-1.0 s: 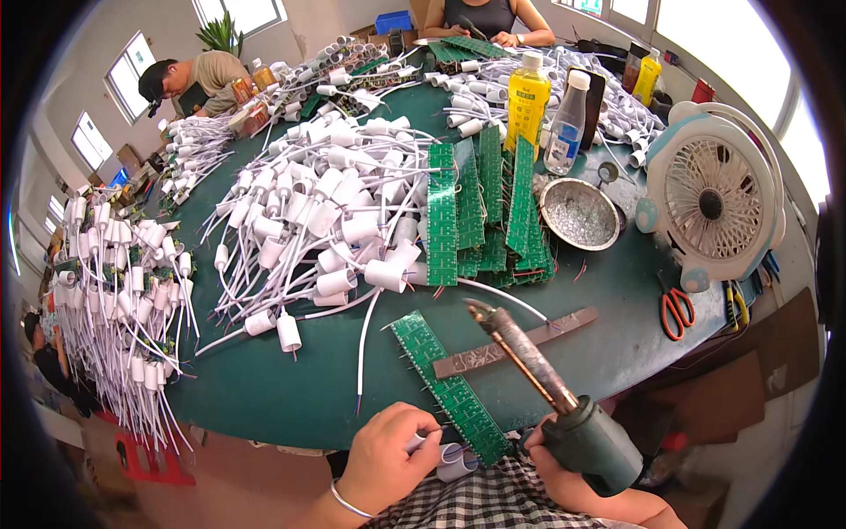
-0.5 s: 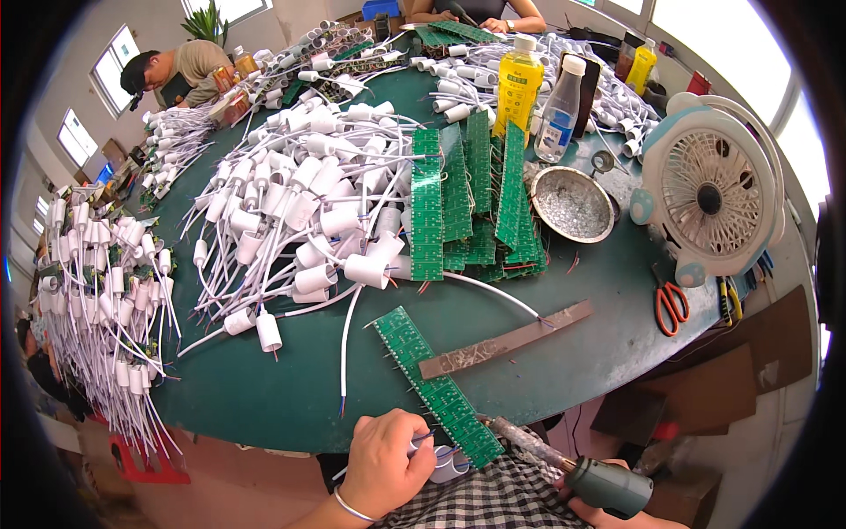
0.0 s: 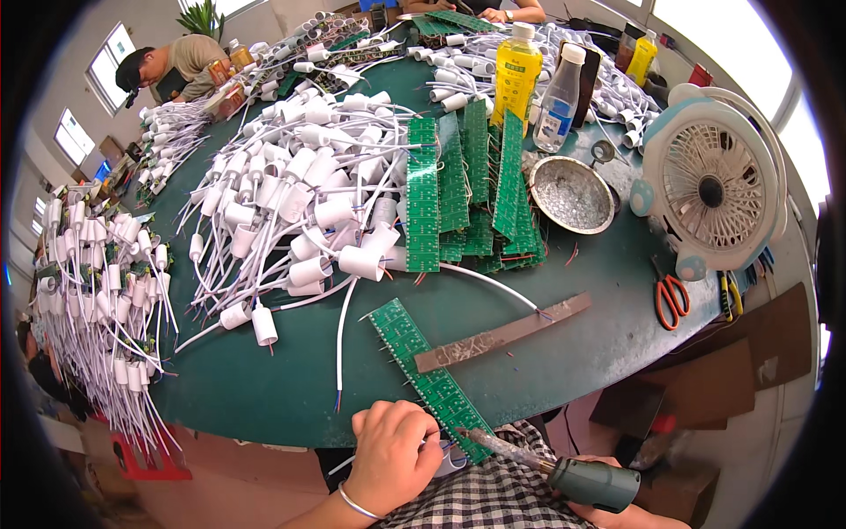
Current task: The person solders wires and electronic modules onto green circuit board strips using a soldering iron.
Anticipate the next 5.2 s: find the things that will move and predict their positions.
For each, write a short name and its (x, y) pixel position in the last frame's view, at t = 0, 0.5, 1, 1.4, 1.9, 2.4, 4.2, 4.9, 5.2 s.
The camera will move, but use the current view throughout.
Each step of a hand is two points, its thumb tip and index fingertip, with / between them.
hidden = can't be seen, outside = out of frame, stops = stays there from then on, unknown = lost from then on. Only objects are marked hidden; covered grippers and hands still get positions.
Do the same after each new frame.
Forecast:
dark green soldering gun: (582, 480) (572, 478) (597, 466) (589, 465) (581, 471) (577, 473) (598, 452) (581, 462) (636, 399)
right hand: (560, 497)/(570, 458) (558, 497)/(563, 464) (565, 488)/(568, 465) (562, 487)/(571, 460) (563, 485)/(570, 459) (560, 490)/(568, 458) (572, 479)/(567, 460) (570, 482)/(566, 466) (619, 431)/(612, 403)

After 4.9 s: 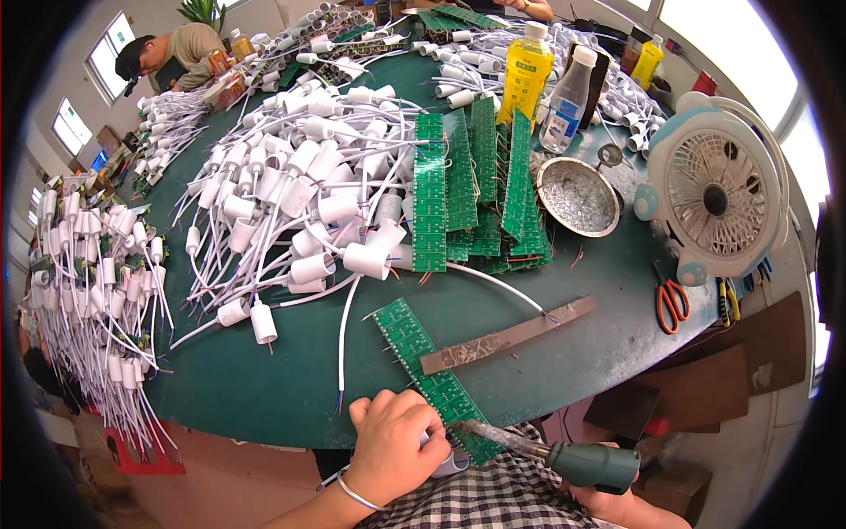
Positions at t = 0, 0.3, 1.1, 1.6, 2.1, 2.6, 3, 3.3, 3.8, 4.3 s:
dark green soldering gun: (580, 463) (636, 402) (643, 345) (618, 345) (557, 349) (517, 375) (499, 374) (501, 378) (519, 386) (521, 384)
white lamp socket with cable: (366, 261) (366, 261) (365, 251) (371, 334) (358, 331) (361, 332) stops
right hand: (570, 483)/(565, 467) (620, 433)/(613, 406) (628, 376)/(626, 350) (607, 381)/(603, 348) (539, 397)/(528, 364) (510, 409)/(512, 380) (496, 408)/(500, 374) (498, 413)/(502, 370) (507, 418)/(511, 384) (511, 415)/(513, 386)

